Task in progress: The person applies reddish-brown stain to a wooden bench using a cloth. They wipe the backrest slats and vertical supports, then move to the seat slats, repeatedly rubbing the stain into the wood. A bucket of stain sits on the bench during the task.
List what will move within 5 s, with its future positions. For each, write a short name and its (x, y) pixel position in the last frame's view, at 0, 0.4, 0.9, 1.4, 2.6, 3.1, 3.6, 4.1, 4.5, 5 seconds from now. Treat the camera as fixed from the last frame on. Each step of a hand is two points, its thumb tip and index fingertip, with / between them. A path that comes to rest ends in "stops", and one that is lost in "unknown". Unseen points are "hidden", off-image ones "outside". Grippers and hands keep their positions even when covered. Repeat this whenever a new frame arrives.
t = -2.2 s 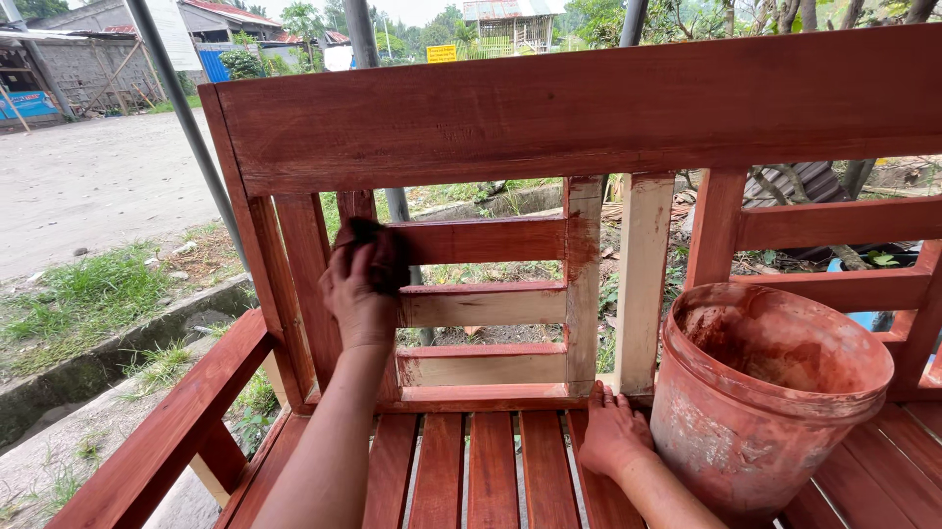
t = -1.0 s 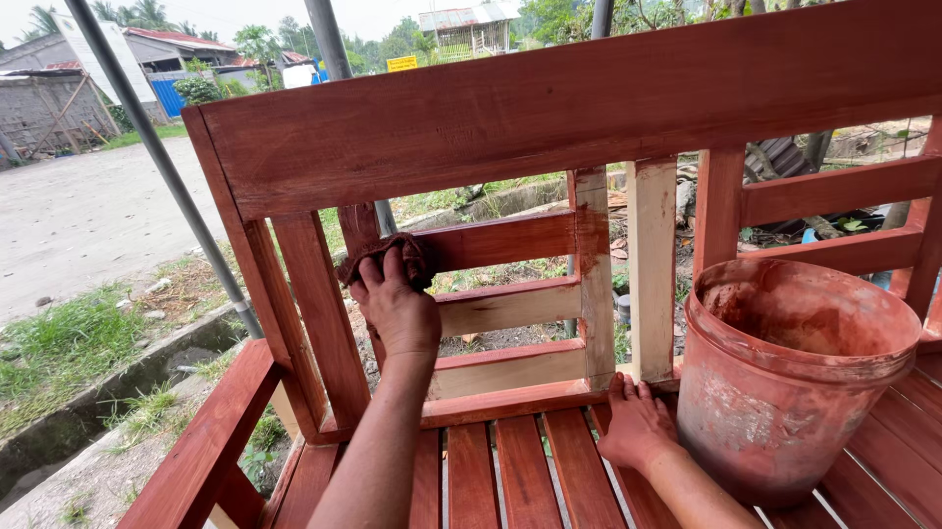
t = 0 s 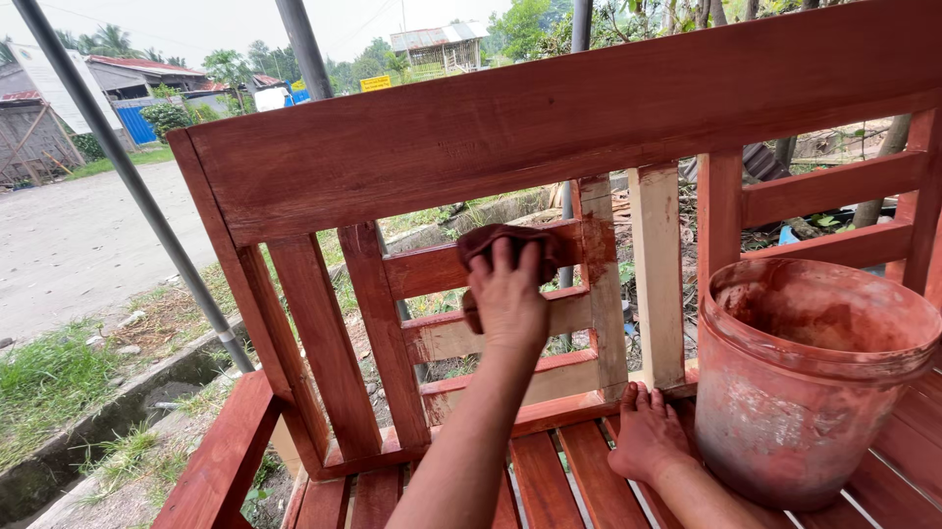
stain-soaked reddish-brown cloth: (506, 260) (505, 256) (399, 327) (481, 331) (558, 326) (393, 355) (576, 334) (387, 358) (539, 320) (562, 310)
left hand: (526, 279)/(537, 246) (516, 280)/(533, 253) (409, 357)/(399, 318) (499, 356)/(489, 318) (580, 355)/(587, 323) (406, 380)/(376, 344) (596, 342)/(591, 317) (398, 377)/(379, 343) (551, 341)/(553, 307) (584, 323)/(588, 301)
right hand: (620, 446)/(636, 383) (627, 444)/(642, 382) (621, 444)/(634, 380) (607, 449)/(622, 380) (611, 452)/(614, 383) (608, 457)/(615, 384) (591, 454)/(602, 397) (610, 406)/(576, 360) (647, 317)/(621, 294) (632, 331)/(618, 296)

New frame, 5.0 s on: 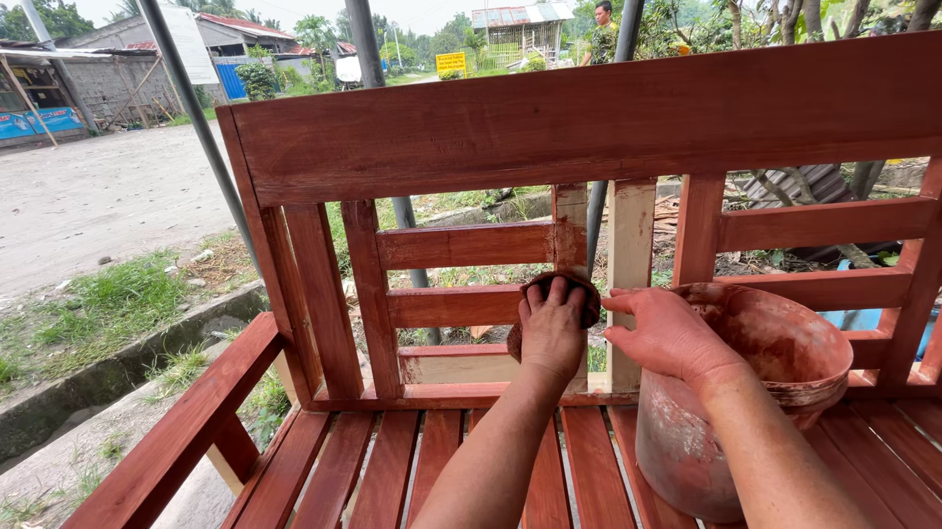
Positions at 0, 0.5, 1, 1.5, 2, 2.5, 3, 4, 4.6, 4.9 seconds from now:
stain-soaked reddish-brown cloth: (556, 304) (461, 316) (447, 310) (529, 312) (410, 304) (430, 250) (568, 259) (439, 360) (494, 370) (410, 370)
left hand: (574, 320)/(582, 300) (457, 340)/(478, 311) (464, 343)/(447, 303) (531, 337)/(548, 307) (415, 312)/(399, 287) (444, 272)/(429, 237) (585, 276)/(600, 254) (454, 384)/(424, 353) (512, 388)/(512, 364) (420, 381)/(401, 353)

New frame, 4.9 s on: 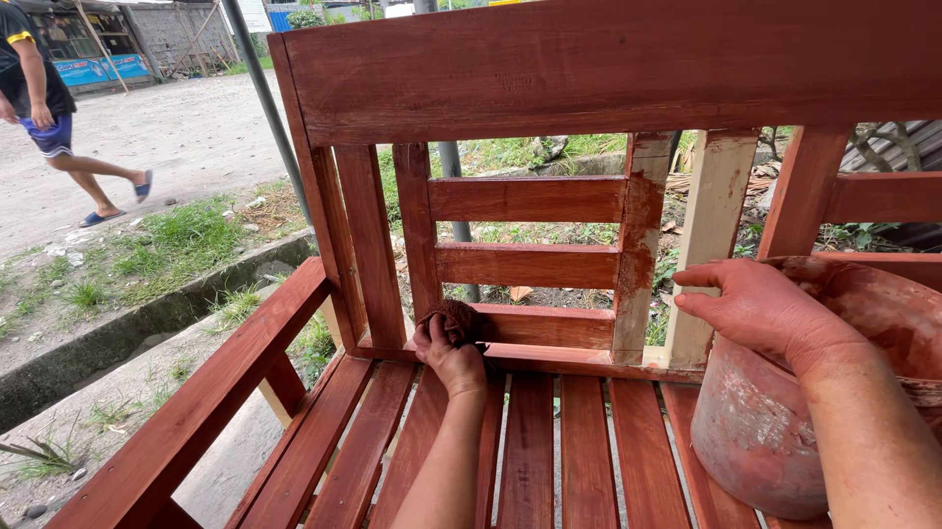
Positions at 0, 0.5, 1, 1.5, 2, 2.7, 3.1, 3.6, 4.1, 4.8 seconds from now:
stain-soaked reddish-brown cloth: (450, 326) (615, 340) (488, 333) (446, 330) (446, 325) (445, 326) (556, 334) (447, 327) (430, 265) (440, 251)
left hand: (460, 338)/(443, 309) (651, 360)/(654, 346) (503, 349)/(504, 327) (445, 348)/(420, 319) (452, 342)/(436, 318) (452, 346)/(422, 323) (578, 353)/(584, 336) (457, 343)/(465, 326) (440, 278)/(430, 254) (442, 263)/(427, 236)
right hand: (678, 302)/(678, 278) (673, 305)/(676, 281) (679, 302)/(682, 281) (680, 299)/(684, 279) (678, 300)/(681, 280) (677, 299)/(681, 282) (685, 302)/(687, 285) (695, 299)/(697, 288) (711, 297)/(712, 284) (708, 300)/(709, 290)

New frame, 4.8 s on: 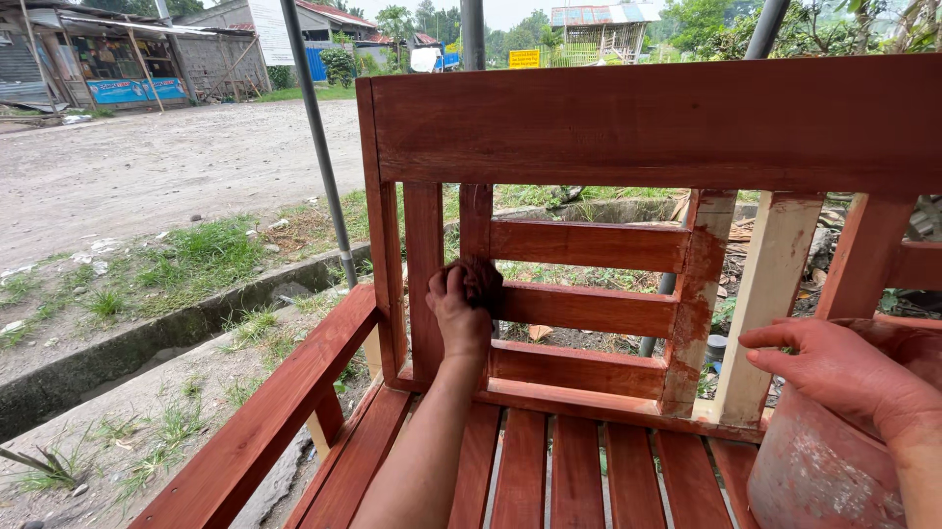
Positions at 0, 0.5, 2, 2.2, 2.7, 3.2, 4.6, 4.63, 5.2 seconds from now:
stain-soaked reddish-brown cloth: (475, 285) (471, 275) (502, 349) (502, 346) (518, 370) (522, 356) (677, 241) (682, 224) (642, 384)
left hand: (476, 297)/(464, 270) (471, 293)/(460, 261) (507, 360)/(498, 339) (507, 361)/(497, 325) (522, 387)/(519, 347) (538, 369)/(532, 337) (685, 265)/(694, 223) (689, 249)/(697, 211) (677, 402)/(680, 386)
right hand: (750, 354)/(749, 345) (746, 353)/(746, 344) (734, 355)/(728, 342) (730, 356)/(730, 345) (733, 354)/(733, 341) (723, 358)/(720, 344) (709, 355)/(702, 343) (709, 355)/(703, 343) (724, 341)/(711, 334)

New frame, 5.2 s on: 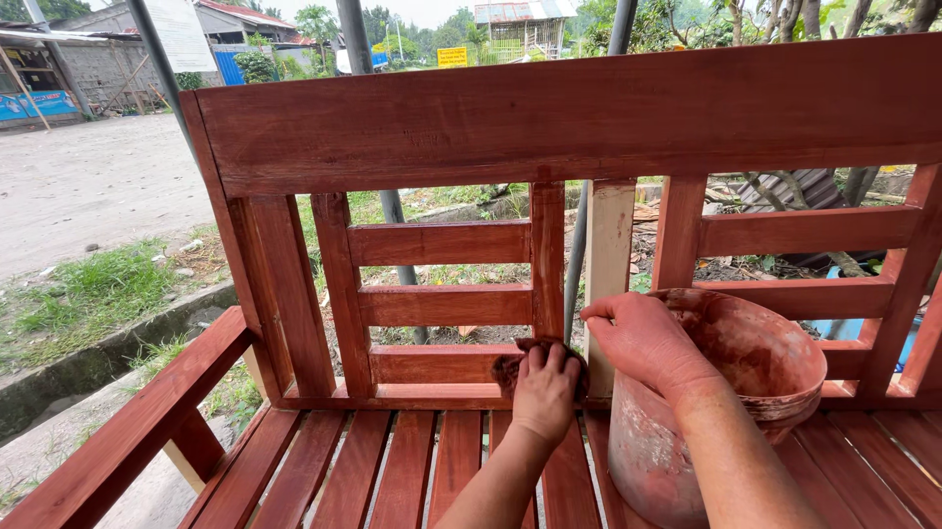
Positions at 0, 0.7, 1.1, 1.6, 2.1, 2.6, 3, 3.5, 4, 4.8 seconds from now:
stain-soaked reddish-brown cloth: (540, 369) (542, 186) (541, 341) (540, 405) (551, 301) (522, 403) (520, 389) (527, 401) (535, 362) (523, 400)
left hand: (571, 381)/(574, 366) (559, 199)/(556, 169) (566, 355)/(580, 338) (578, 415)/(580, 406) (569, 316)/(578, 299) (552, 421)/(558, 417) (551, 403)/(555, 387) (558, 420)/(565, 412) (550, 378)/(560, 361) (558, 419)/(562, 411)

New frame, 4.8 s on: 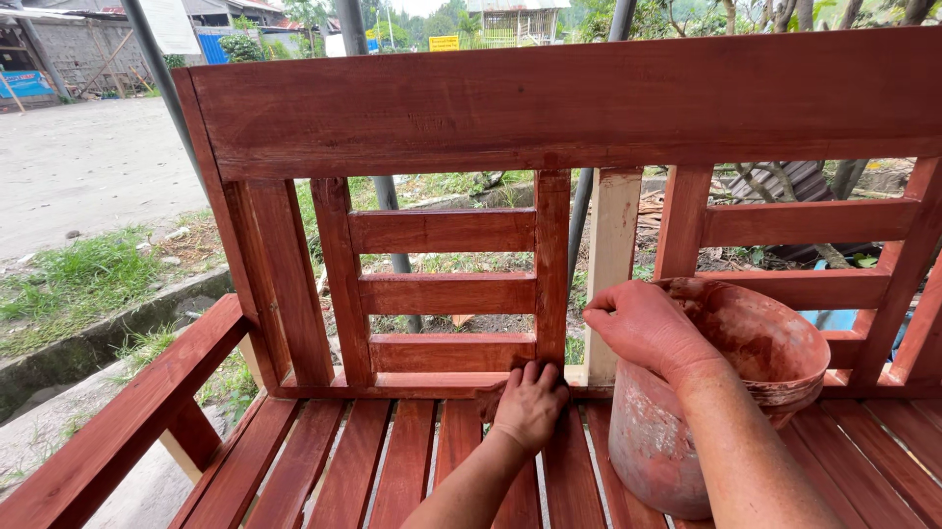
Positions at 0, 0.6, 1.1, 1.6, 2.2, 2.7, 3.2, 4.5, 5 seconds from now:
stain-soaked reddish-brown cloth: (520, 389) (533, 153) (536, 351) (482, 369) (395, 386) (427, 387) (438, 374) (410, 371) (405, 328)
left hand: (554, 408)/(558, 401) (543, 172)/(557, 146) (565, 371)/(572, 359) (500, 393)/(514, 383) (397, 379)/(393, 357) (393, 358)/(416, 341) (404, 337)/(423, 333) (403, 354)/(426, 359) (400, 317)/(418, 319)
right hand: (588, 316)/(593, 313) (583, 316)/(589, 312) (587, 317)/(592, 313) (597, 315)/(601, 311) (601, 301)/(597, 287) (459, 374)/(445, 377) (481, 354)/(464, 355) (412, 356)/(417, 318) (397, 305)/(405, 284)

